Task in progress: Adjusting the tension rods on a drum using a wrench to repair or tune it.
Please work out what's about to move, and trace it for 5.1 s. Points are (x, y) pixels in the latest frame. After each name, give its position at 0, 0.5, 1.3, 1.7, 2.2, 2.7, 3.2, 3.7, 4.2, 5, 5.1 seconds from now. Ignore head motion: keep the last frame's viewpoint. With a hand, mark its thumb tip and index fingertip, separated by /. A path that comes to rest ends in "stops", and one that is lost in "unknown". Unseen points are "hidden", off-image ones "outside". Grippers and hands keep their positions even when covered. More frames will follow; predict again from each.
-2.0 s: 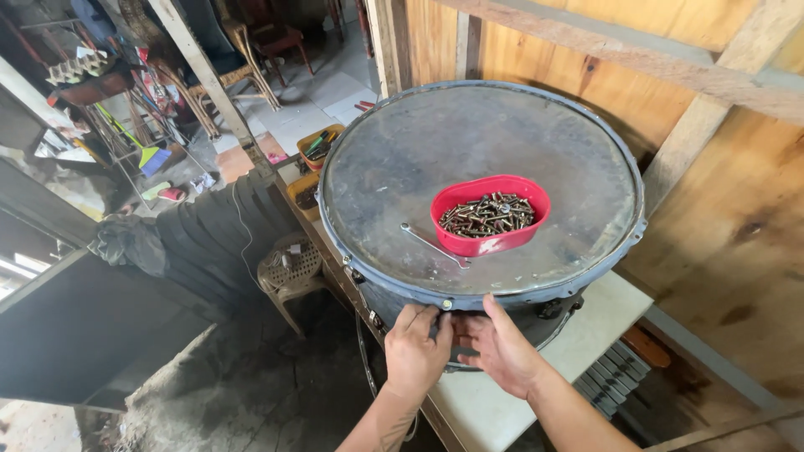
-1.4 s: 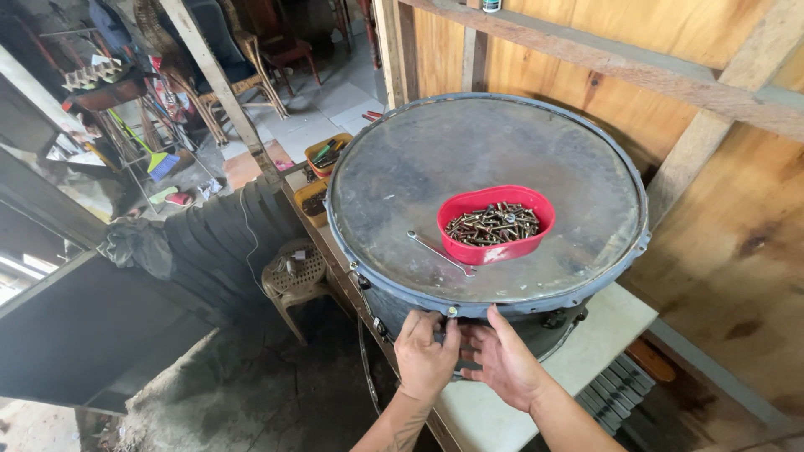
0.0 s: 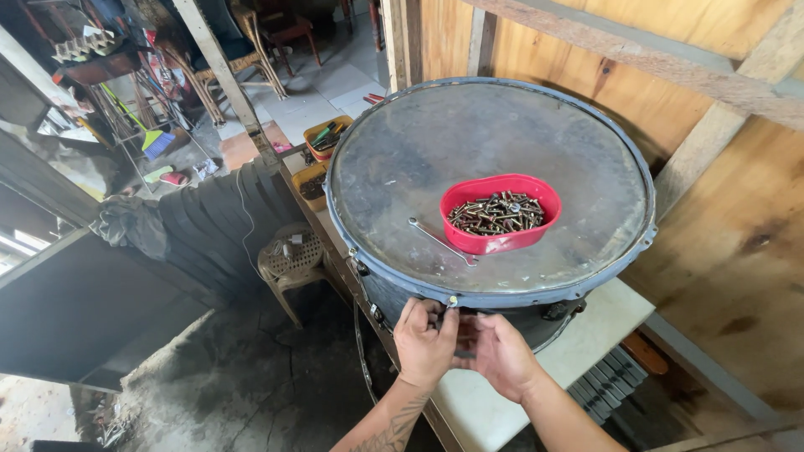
left hand: (450, 309)/(439, 314) (449, 312)/(442, 310) (452, 310)/(440, 314) (452, 312)/(440, 318) (453, 312)/(441, 317) (450, 313)/(442, 316) (452, 312)/(439, 317) (450, 313)/(441, 316) (446, 317)/(438, 310) (438, 322)/(440, 316) (438, 322)/(439, 315)
right hand: (479, 317)/(452, 322) (452, 320)/(455, 329) (450, 318)/(462, 336) (450, 319)/(462, 336) (451, 317)/(462, 337) (451, 320)/(459, 335) (452, 318)/(462, 336) (450, 319)/(461, 338) (450, 316)/(461, 334) stops

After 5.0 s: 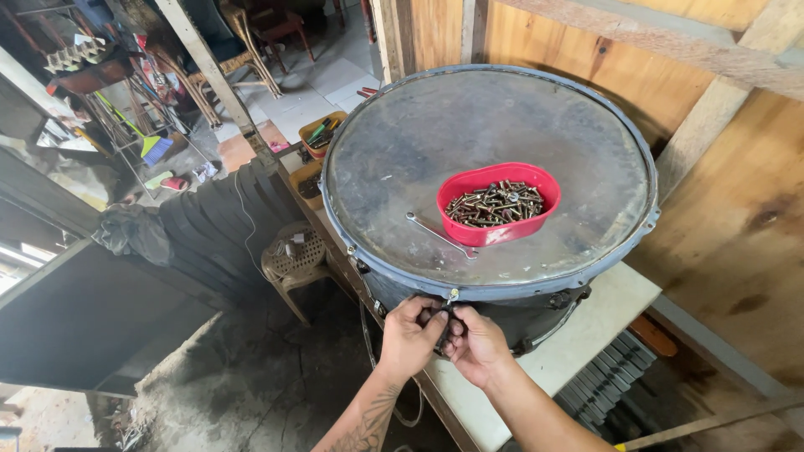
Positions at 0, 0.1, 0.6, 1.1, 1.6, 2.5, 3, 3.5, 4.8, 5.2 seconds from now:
large drum with blue rim: (490, 192) (490, 192) (490, 192) (490, 192) (490, 192) (490, 192) (490, 192) (490, 192) (481, 192) (489, 211)
small silver wrench: (441, 235) (441, 235) (441, 235) (441, 235) (441, 235) (441, 235) (441, 235) (441, 235) (299, 212) (311, 266)
metal tension rod bolt: (451, 299) (451, 299) (456, 285) (463, 266) (481, 236) (489, 242) (479, 235) hidden hidden hidden
small metal lug nut: hidden hidden hidden (516, 325) (511, 238) (502, 237) (500, 233) hidden hidden hidden
left hand: (441, 316)/(442, 309) (441, 316)/(442, 308) (461, 300)/(460, 286) (462, 259)/(455, 242) (465, 233)/(463, 228) (476, 244)/(471, 240) (464, 235)/(460, 234) (446, 210)/(447, 206) (351, 212)/(333, 221) (368, 261)/(355, 263)
right hand: (454, 308)/(461, 323) (454, 308)/(462, 324) (460, 310)/(469, 327) (516, 326)/(513, 320) (508, 241)/(513, 230) (508, 224)/(506, 254) (533, 220)/(496, 241) (555, 215)/(517, 236) (476, 289)/(484, 276) (543, 287)/(554, 308)

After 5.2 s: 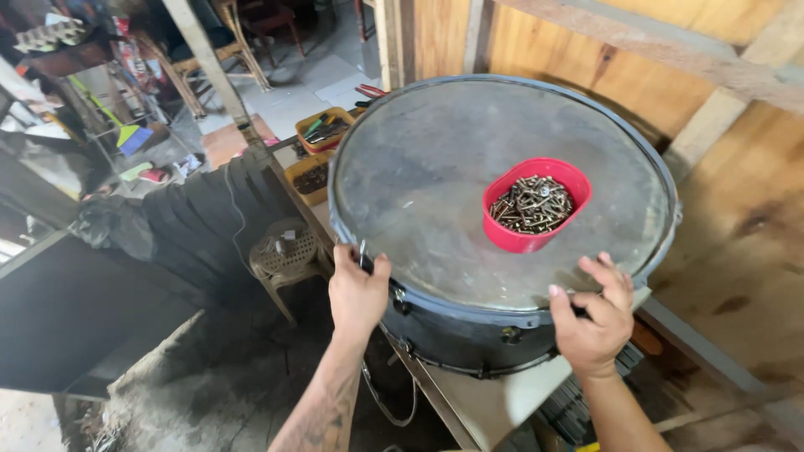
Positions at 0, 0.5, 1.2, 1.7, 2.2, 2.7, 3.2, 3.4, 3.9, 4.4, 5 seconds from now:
small silver wrench: (362, 254) (406, 288) (436, 300) (440, 306) (435, 298) (436, 312) (544, 327) (471, 316) (430, 303) (430, 290) (470, 344)
metal tension rod bolt: (400, 294) (400, 294) (452, 297) stops
left hand: (381, 255)/(366, 257) (429, 296)/(407, 283) (431, 310)/(435, 293) (436, 319)/(437, 300) (433, 303)/(436, 296) (437, 326)/(435, 317) (559, 343)/(568, 348) (467, 328)/(467, 309) (418, 310)/(423, 301) (420, 288)/(421, 288) (471, 329)/(474, 326)
right hand: (558, 284)/(568, 305) (621, 248)/(633, 222) (497, 287)/(454, 313) (508, 277)/(456, 315) (504, 284)/(454, 311) stops

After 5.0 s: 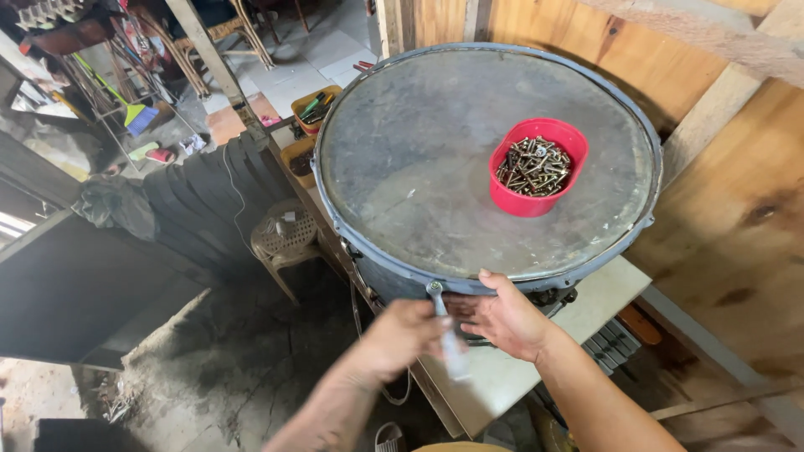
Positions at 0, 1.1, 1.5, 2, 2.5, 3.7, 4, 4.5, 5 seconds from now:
small silver wrench: (447, 333) (412, 303) stops
left hand: (449, 318)/(454, 314) (434, 293)/(430, 298) stops
right hand: (484, 272)/(441, 299) (485, 273)/(435, 299) (486, 274)/(435, 299) (486, 274)/(433, 298) (486, 274)/(434, 299) (487, 274)/(432, 296) (486, 274)/(433, 299) (486, 273)/(434, 295) (454, 309)/(438, 305)

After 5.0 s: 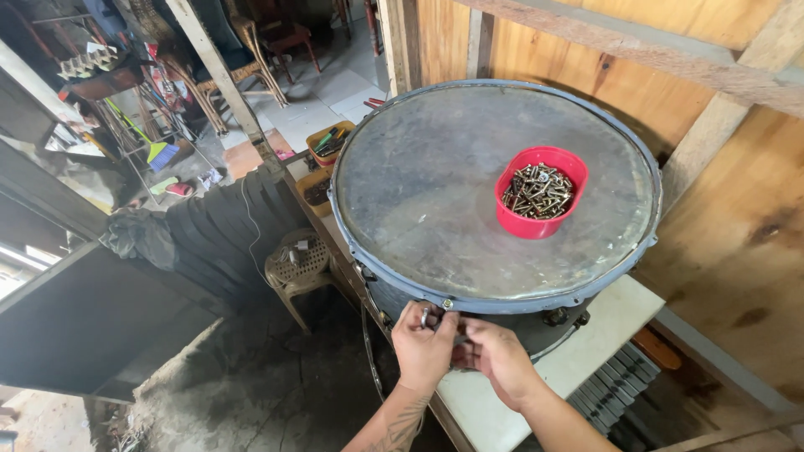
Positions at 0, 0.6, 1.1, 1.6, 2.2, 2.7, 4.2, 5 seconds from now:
right hand: (468, 329)/(451, 326) (452, 318)/(454, 338) (454, 318)/(463, 338) stops

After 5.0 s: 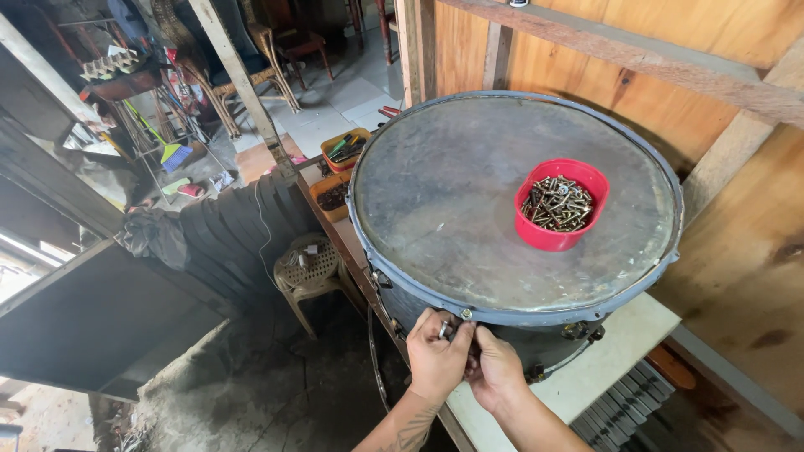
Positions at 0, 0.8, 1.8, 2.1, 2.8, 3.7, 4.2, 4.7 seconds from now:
small silver wrench: (443, 330) (445, 333) (443, 329) (442, 329) (442, 327) (441, 327) (453, 340) (453, 276)
metal tension rod bolt: (466, 315) (466, 315) (466, 315) (466, 315) (466, 314) (465, 314) (469, 316) (469, 260)
small metal lug nut: hidden hidden hidden hidden hidden hidden (489, 346) (551, 340)
left hand: (468, 322)/(456, 329) (465, 324)/(460, 329) (468, 322)/(458, 329) (467, 322)/(459, 333) (465, 323)/(459, 331) (465, 323)/(458, 334) (475, 321)/(464, 308) (478, 263)/(460, 260)
right hand: (471, 326)/(478, 346) (470, 326)/(477, 344) (472, 325)/(481, 345) (471, 324)/(482, 347) (470, 326)/(481, 347) (471, 326)/(483, 348) (493, 350)/(496, 366) (556, 335)/(540, 329)

